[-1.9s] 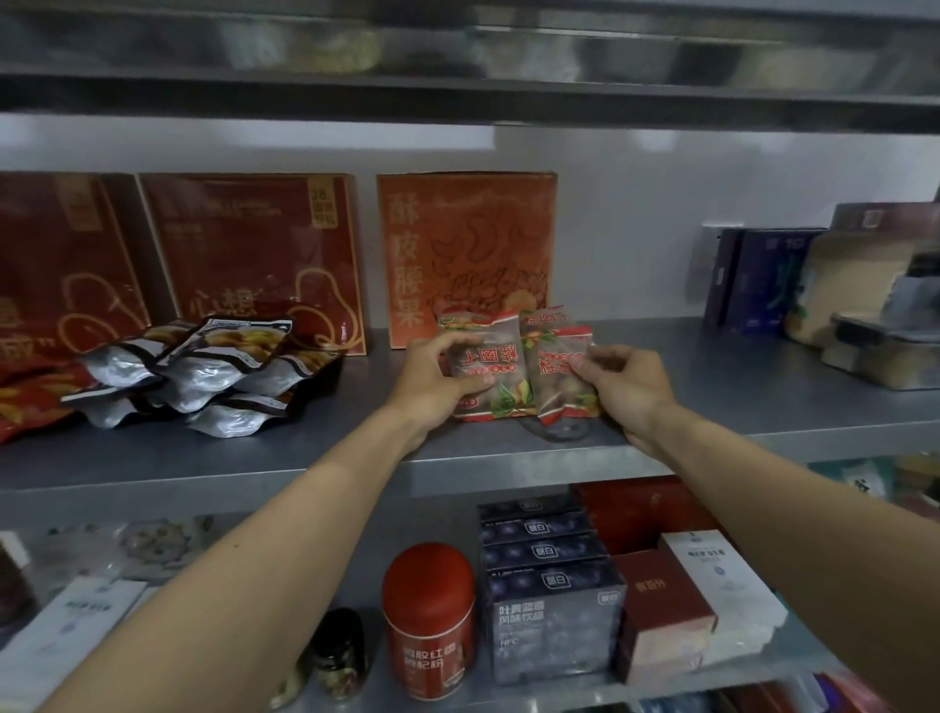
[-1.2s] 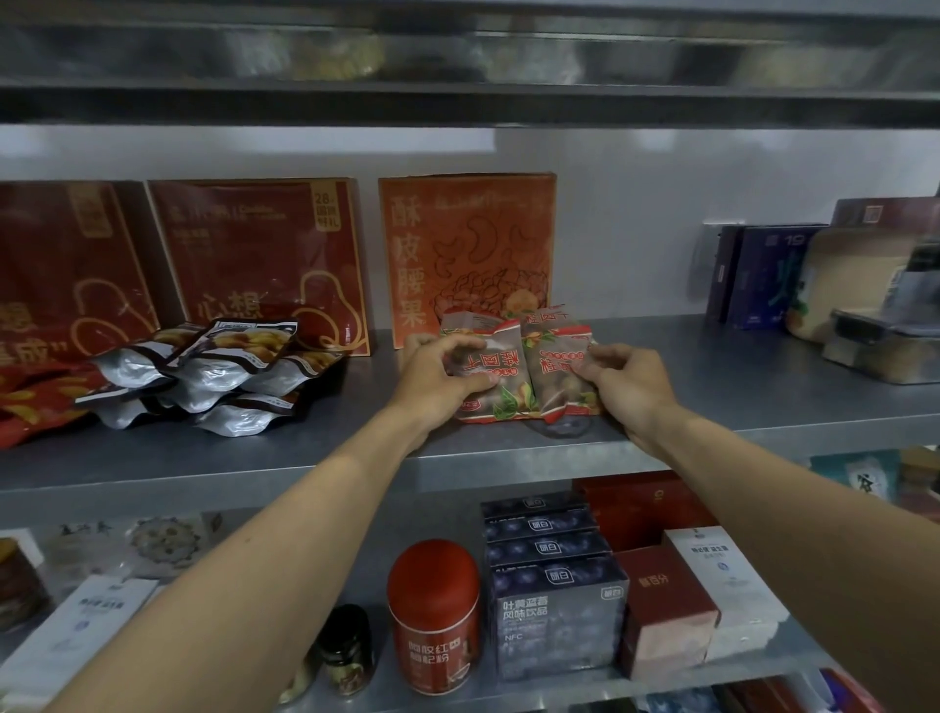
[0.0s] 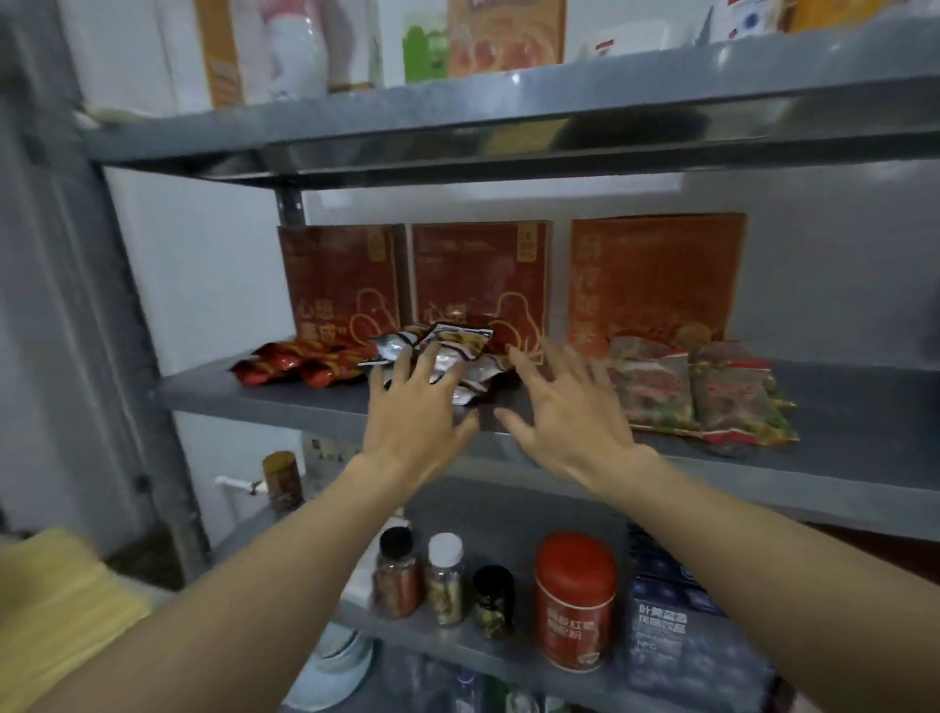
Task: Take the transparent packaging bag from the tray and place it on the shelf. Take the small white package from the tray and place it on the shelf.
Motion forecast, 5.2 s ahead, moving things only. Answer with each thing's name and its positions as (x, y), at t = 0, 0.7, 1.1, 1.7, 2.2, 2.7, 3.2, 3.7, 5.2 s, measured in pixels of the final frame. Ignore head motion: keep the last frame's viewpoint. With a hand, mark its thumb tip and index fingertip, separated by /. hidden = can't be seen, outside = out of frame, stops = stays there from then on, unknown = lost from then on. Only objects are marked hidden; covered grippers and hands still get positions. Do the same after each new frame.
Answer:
small white packet with blue label: hidden hidden hidden outside outside outside outside outside (60, 467)
small white packet with red label: hidden hidden hidden outside outside outside outside outside (185, 470)
left hand: (480, 406)/(465, 352) outside outside outside outside outside outside outside (135, 483)/(133, 443)
right hand: (493, 401)/(512, 336) outside outside outside outside outside outside outside (189, 482)/(192, 437)

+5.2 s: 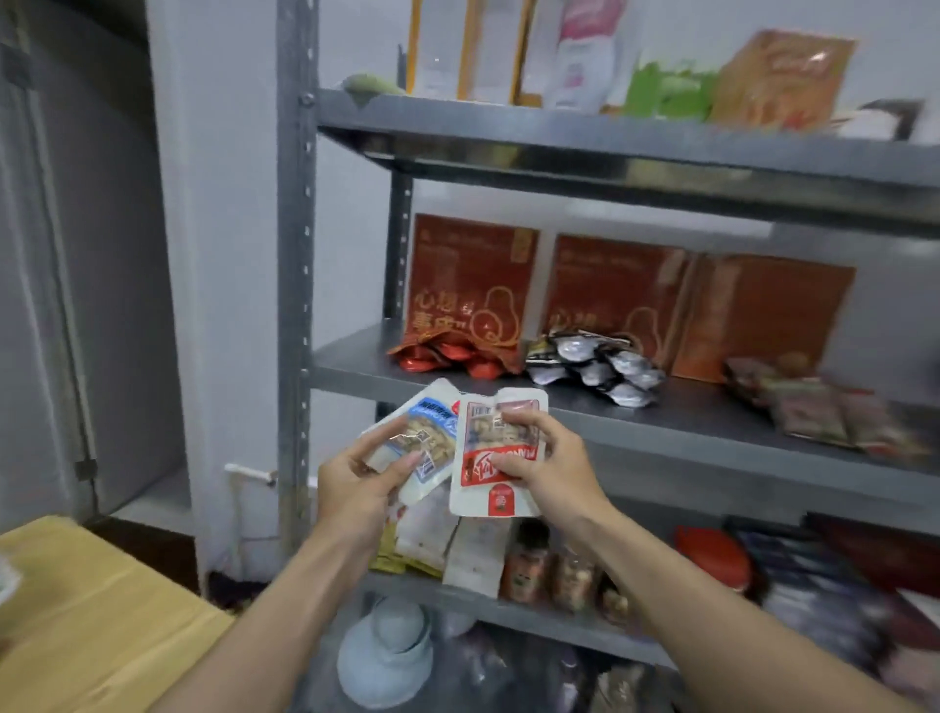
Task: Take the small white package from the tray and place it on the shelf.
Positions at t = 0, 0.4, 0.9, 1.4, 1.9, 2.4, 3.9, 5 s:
small white packet with blue label: (417, 441) (656, 398) (694, 383) (685, 387) (693, 390) (700, 397) (699, 408) (699, 408)
small white packet with red label: (498, 451) (742, 417) (765, 408) (739, 406) (744, 410) (755, 413) hidden hidden
left hand: (423, 461)/(412, 422) (661, 411)/(651, 380) (700, 388)/(685, 367) (696, 391)/(676, 373) (705, 389)/(678, 374) (718, 391)/(683, 388) (316, 434)/(282, 374) outside
right hand: (492, 463)/(494, 420) (724, 422)/(725, 385) (755, 416)/(753, 388) (727, 401)/(716, 388) (731, 402)/(719, 392) (744, 406)/(725, 396) (350, 440)/(360, 365) outside

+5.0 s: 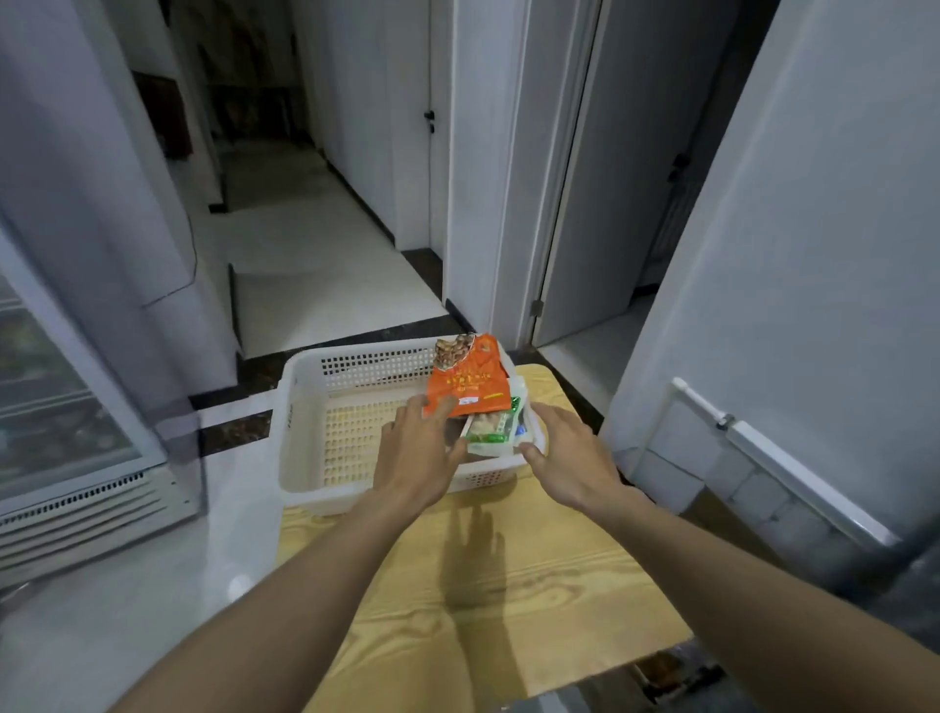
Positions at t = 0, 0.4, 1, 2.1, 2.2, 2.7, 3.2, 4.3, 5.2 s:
small white packet with green label: (493, 423) (493, 423) (503, 416) (525, 402) (532, 422) (711, 578) hidden hidden hidden
small white packet with blue label: (527, 429) (527, 429) (528, 423) (609, 405) (630, 423) (911, 600) hidden hidden hidden
left hand: (465, 433)/(456, 395) (487, 426)/(477, 415) (504, 428)/(491, 421) (538, 427)/(528, 394) (545, 449)/(535, 412) (721, 644)/(712, 549) unknown
right hand: (519, 438)/(531, 399) (521, 429)/(528, 413) (526, 422)/(525, 413) (650, 420)/(636, 401) (676, 436)/(663, 417) outside unknown

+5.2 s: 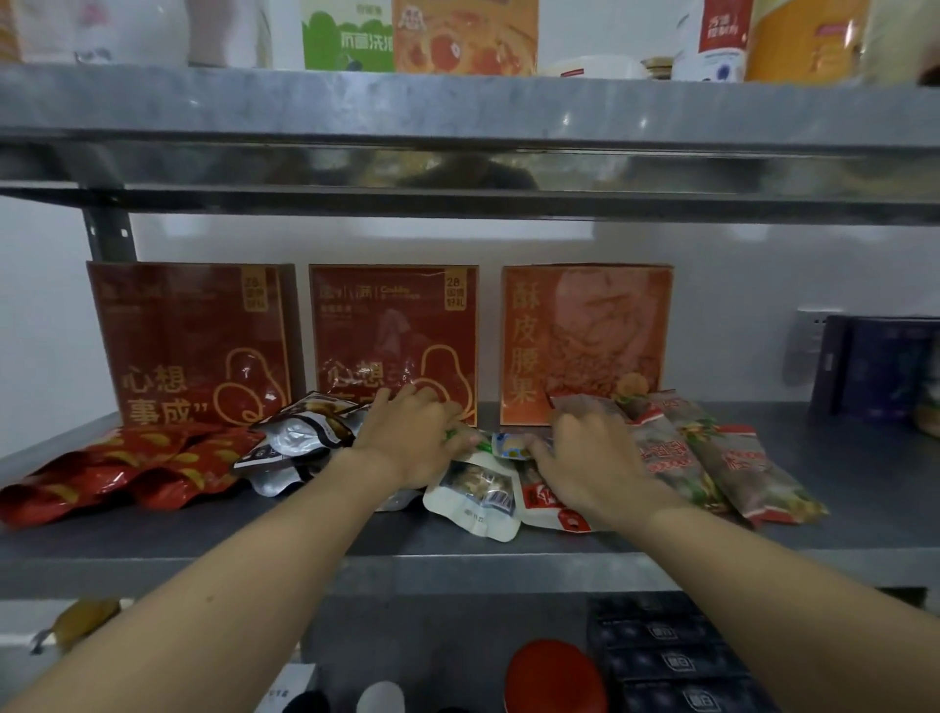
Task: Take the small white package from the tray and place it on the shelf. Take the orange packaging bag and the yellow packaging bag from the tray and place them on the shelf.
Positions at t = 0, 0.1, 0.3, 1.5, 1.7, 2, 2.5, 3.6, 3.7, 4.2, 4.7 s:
left hand: (476, 429)/(463, 408) (468, 424)/(459, 397) (451, 424)/(435, 384) unknown
right hand: (529, 429)/(557, 441) (515, 430)/(535, 418) (465, 441)/(479, 391) unknown

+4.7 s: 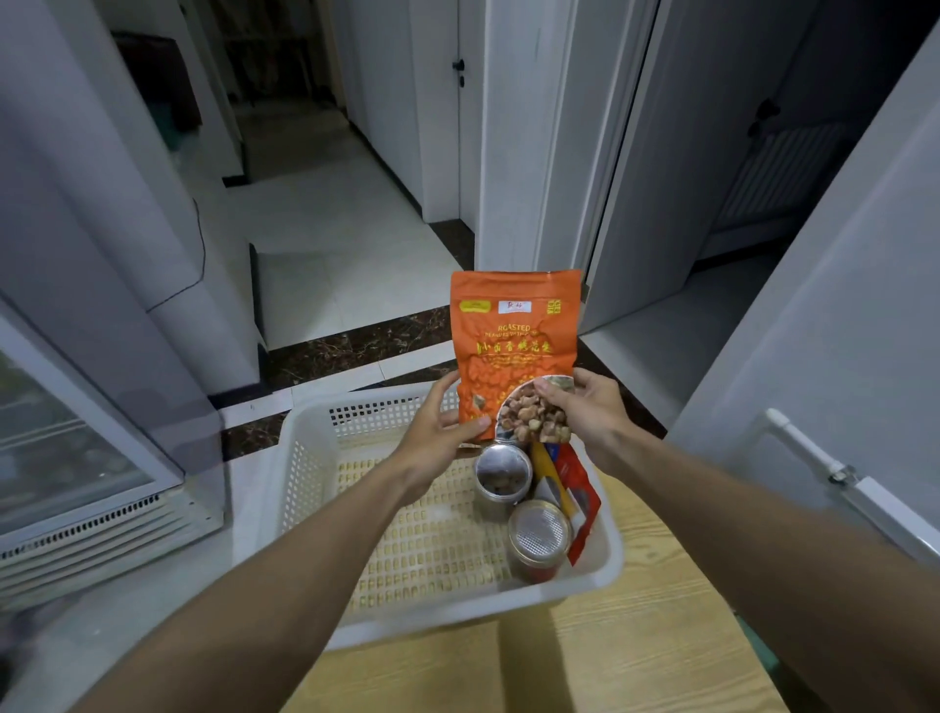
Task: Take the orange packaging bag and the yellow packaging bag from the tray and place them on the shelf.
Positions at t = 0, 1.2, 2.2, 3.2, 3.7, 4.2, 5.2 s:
orange nut bag: (515, 353) (587, 344) (589, 345) hidden hidden hidden hidden
yellow pine nut bag: (548, 473) (553, 477) (471, 434) hidden hidden hidden hidden
left hand: (491, 420)/(462, 374) (557, 461)/(554, 441) (484, 462)/(462, 427) unknown
right hand: (531, 380)/(549, 373) (597, 395)/(611, 356) (602, 413)/(620, 359) unknown

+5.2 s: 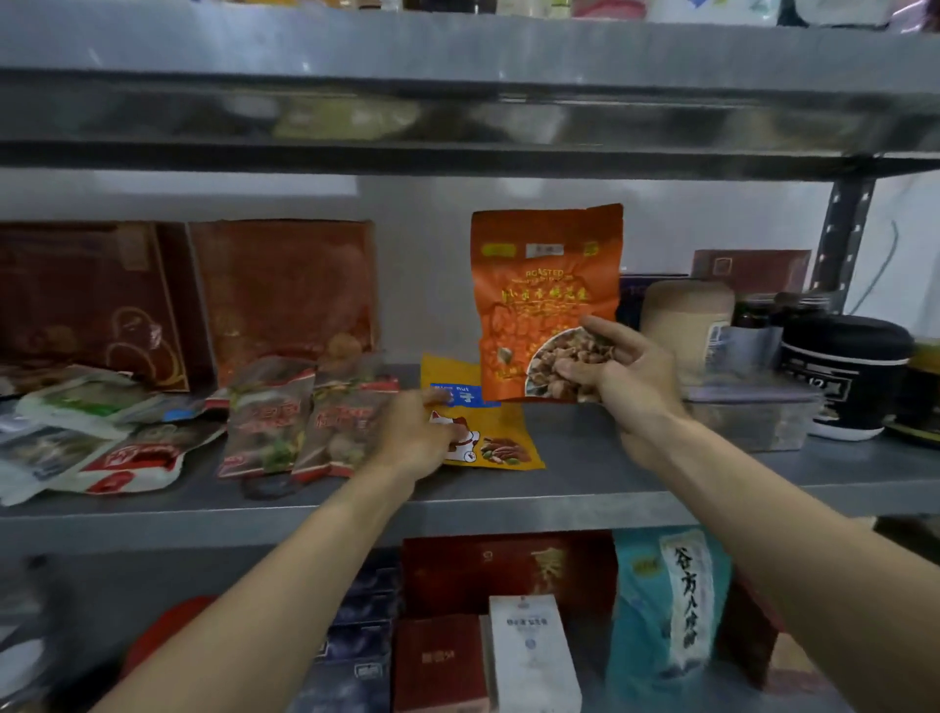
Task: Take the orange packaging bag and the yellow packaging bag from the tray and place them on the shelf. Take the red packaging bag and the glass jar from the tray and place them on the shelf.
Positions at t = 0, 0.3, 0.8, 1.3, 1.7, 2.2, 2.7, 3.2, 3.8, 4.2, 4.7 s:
orange nut bag: (546, 303) (531, 306) (494, 290) (459, 292) (445, 304) (452, 312) (451, 314) (451, 314) hidden hidden hidden
left hand: (471, 427)/(456, 391) (462, 433)/(449, 398) (467, 339)/(446, 310) (442, 354)/(432, 325) (423, 352)/(426, 335) (433, 360)/(431, 339) (431, 348)/(424, 326) (212, 395)/(188, 359) unknown
right hand: (553, 363)/(578, 313) (534, 366)/(557, 322) (502, 344)/(525, 301) (465, 342)/(488, 315) (462, 347)/(472, 321) (466, 355)/(472, 330) (458, 353)/(465, 320) (262, 402)/(278, 335) unknown

